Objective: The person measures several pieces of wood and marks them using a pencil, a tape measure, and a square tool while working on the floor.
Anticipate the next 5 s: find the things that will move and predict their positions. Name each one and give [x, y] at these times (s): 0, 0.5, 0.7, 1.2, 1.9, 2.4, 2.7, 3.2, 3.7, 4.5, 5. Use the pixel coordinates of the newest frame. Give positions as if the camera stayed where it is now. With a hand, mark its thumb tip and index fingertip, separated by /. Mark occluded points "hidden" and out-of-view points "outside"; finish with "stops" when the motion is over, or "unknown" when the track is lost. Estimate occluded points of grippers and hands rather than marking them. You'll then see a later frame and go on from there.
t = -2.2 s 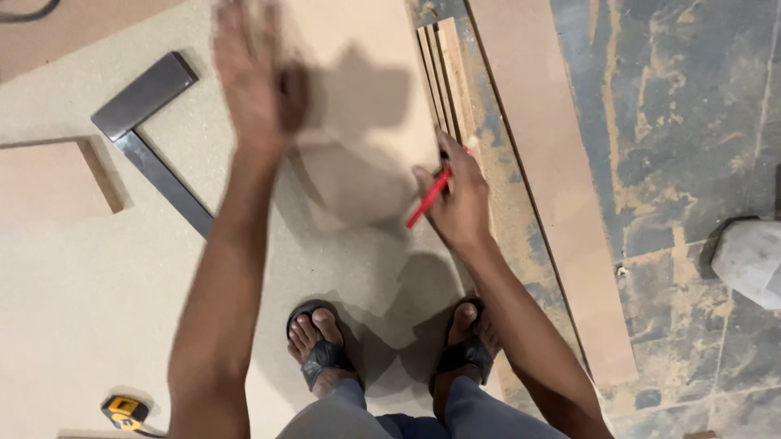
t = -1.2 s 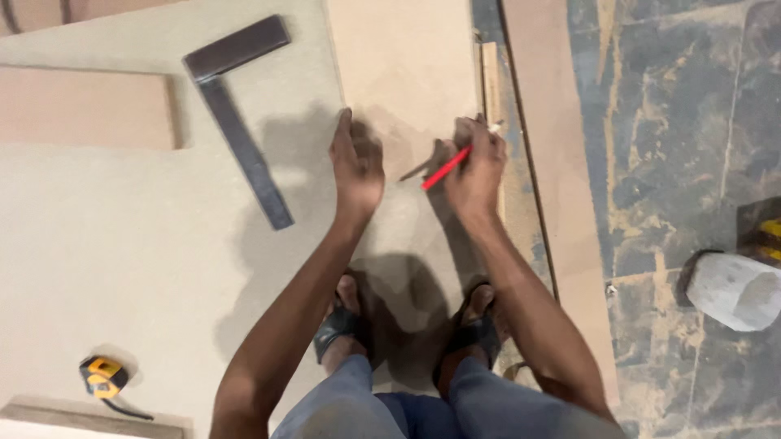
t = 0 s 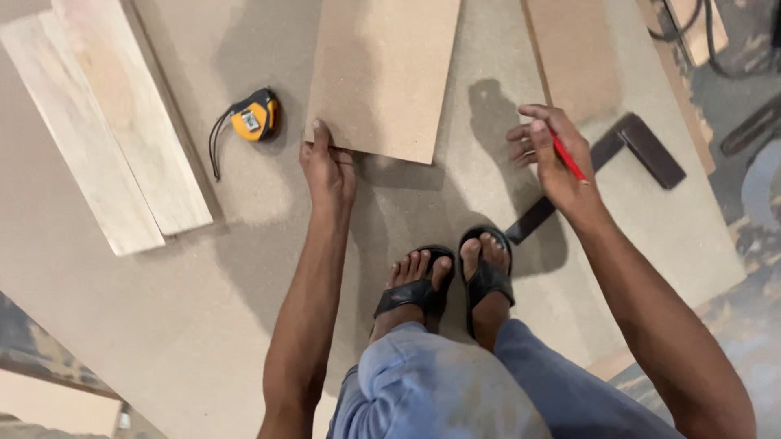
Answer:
red carpenter pencil: [564, 151] [481, 98] [480, 93] [510, 78] [466, 38] [481, 79] [515, 141] [510, 146] [524, 139] [428, 154] [441, 159]
wide rectangular MDF board: [384, 63] [400, 51] [408, 40] [386, 45] [376, 50] stops
yellow and black tape measure: [254, 117] [254, 117] [254, 117] [254, 117] [254, 117] [254, 117] [254, 117] [254, 117] [254, 117] [297, 131] [385, 147]
left hand: [315, 121]/[322, 115] [331, 120]/[362, 132] [366, 144]/[391, 164] [355, 143]/[349, 160] [379, 103]/[363, 65] [379, 103]/[364, 64] [379, 101]/[363, 64] [378, 101]/[362, 66] [376, 100]/[360, 64] [313, 146]/[284, 117] [407, 172]/[389, 142]
right hand: [537, 124]/[523, 113] [463, 84]/[463, 59] [465, 74]/[467, 48] [489, 41]/[473, 33] [437, 21]/[436, 14] [457, 63]/[456, 60] [486, 121]/[485, 115] [480, 134]/[483, 131] [496, 121]/[495, 119] [400, 159]/[398, 128] [408, 163]/[403, 150]

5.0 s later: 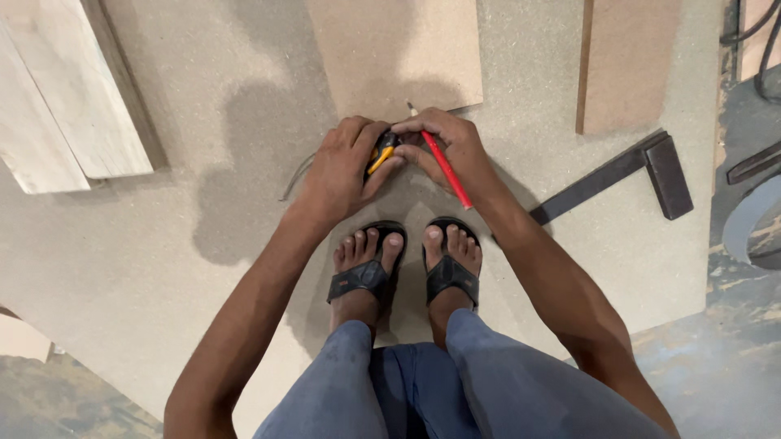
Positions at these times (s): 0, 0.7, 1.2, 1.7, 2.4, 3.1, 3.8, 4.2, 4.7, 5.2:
red carpenter pencil: [441, 159] [495, 124] [489, 123] [488, 126] [501, 108] [500, 106] [500, 107] [501, 107] [478, 122] [486, 217]
yellow and black tape measure: [377, 151] [314, 121] [309, 125] [304, 125] [301, 118] [302, 118] [301, 120] [300, 121] [301, 126] [312, 215]
left hand: [397, 163]/[384, 120] [327, 130]/[324, 108] [329, 115]/[321, 111] [326, 116]/[318, 112] [324, 112]/[318, 107] [325, 113]/[319, 107] [325, 113]/[317, 108] [325, 114]/[317, 109] [324, 121]/[316, 114] [335, 204]/[329, 195]
right hand: [401, 152]/[399, 133] [468, 94]/[474, 84] [460, 97]/[465, 85] [463, 99]/[464, 88] [463, 105]/[457, 98] [461, 104]/[459, 97] [460, 106]/[457, 105] [460, 106]/[457, 101] [461, 99]/[459, 86] [474, 184]/[476, 179]

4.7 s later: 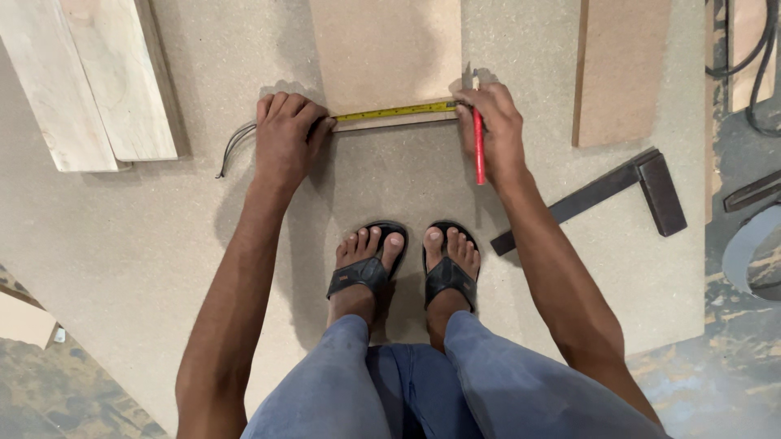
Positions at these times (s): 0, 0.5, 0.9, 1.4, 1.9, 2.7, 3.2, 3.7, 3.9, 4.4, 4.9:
red carpenter pencil: [478, 129] [484, 221] [492, 56] [485, 55] [486, 58] [510, 69] [515, 45] stops
yellow and black tape measure: [309, 124] [314, 210] [281, 49] [289, 35] [290, 39] [283, 52] stops
left hand: [331, 123]/[324, 117] [338, 204]/[332, 195] [305, 53]/[297, 43] [320, 46]/[306, 37] [314, 46]/[302, 34] [387, 30]/[384, 23] stops
right hand: [462, 107]/[461, 94] [473, 189]/[475, 184] [477, 24]/[476, 21] [461, 20]/[464, 13] [459, 28]/[464, 16] [493, 31]/[487, 5] [468, 39]/[463, 34] stops

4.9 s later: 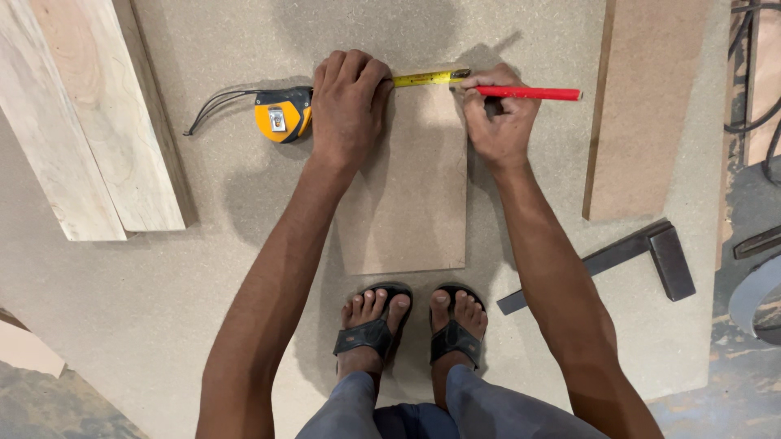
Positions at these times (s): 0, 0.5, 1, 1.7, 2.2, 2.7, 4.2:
red carpenter pencil: [516, 91] [545, 121] [625, 156] [477, 199] [431, 275] [431, 282] [439, 277]
wide rectangular MDF board: [398, 172] [398, 172] [398, 172] [383, 103] [435, 133] stops
yellow and black tape measure: [283, 115] [282, 117] [275, 114] [241, 124] stops
long narrow MDF plank: [644, 98] [644, 98] [623, 101] [461, 107] [374, 97] [390, 105] [395, 125]
left hand: [389, 80]/[384, 75] [385, 85]/[382, 76] [328, 147]/[295, 101] [368, 138]/[361, 88] [373, 102]/[367, 48] [381, 98]/[374, 38] [372, 83]/[368, 43]
right hand: [474, 91]/[467, 87] [514, 92]/[507, 81] [577, 161]/[645, 125] [420, 187]/[505, 151] [421, 242]/[439, 226] [416, 250]/[426, 240] [425, 243]/[431, 233]

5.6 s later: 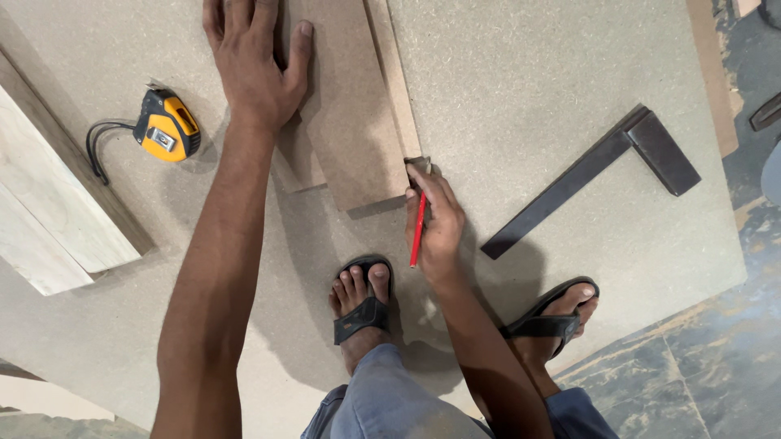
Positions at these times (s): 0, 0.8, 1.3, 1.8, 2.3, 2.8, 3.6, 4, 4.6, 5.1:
red carpenter pencil: [420, 217] [421, 209] [420, 209] [477, 192] [484, 153] [455, 170] outside outside [456, 208] [445, 189]
long narrow MDF plank: [338, 79] [337, 71] [337, 73] [332, 75] [340, 68] [338, 71] [318, 38] [315, 27] [338, 61] [343, 59]
left hand: [301, 31]/outside [303, 30]/outside [302, 32]/outside [361, 87]/outside [373, 105]/outside [371, 107]/outside [374, 122]/outside [375, 118]/outside [377, 102]/outside [381, 103]/outside
right hand: [410, 189]/[413, 168] [410, 187]/[407, 164] [411, 188]/[408, 163] [459, 161]/[450, 133] [448, 142]/[447, 144] [434, 162]/[428, 156] outside outside [440, 200]/[431, 181] [438, 183]/[426, 155]

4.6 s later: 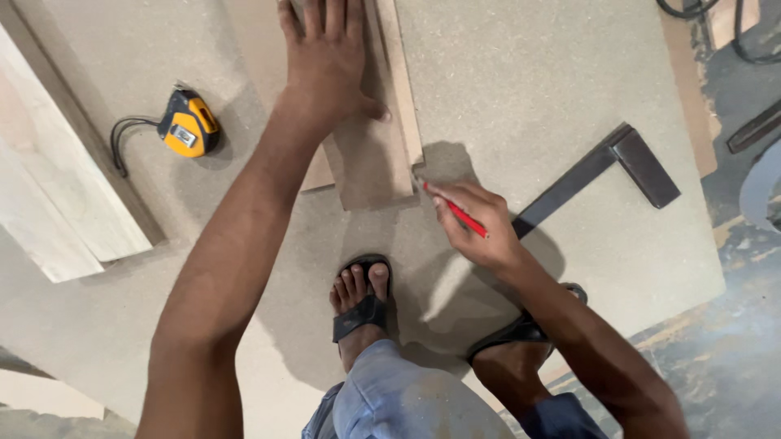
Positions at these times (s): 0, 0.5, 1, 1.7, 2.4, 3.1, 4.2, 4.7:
red carpenter pencil: [453, 207] [442, 190] [465, 160] [495, 119] [442, 173] [475, 146] [438, 126] [431, 177]
wide rectangular MDF board: [271, 67] [271, 67] [271, 67] [340, 68] [305, 93] [269, 98] [311, 82] [312, 100]
long narrow MDF plank: [350, 76] [356, 72] [336, 43] [452, 82] [517, 121] stops
left hand: [382, 117]/outside [386, 118]/outside [385, 134]/outside [314, 146]/[298, 113] [267, 204]/[240, 172] [144, 169]/[94, 122] [303, 168]/[267, 136] [212, 146]/[205, 122]
right hand: [438, 200]/[430, 182] [436, 186]/[425, 159] unknown

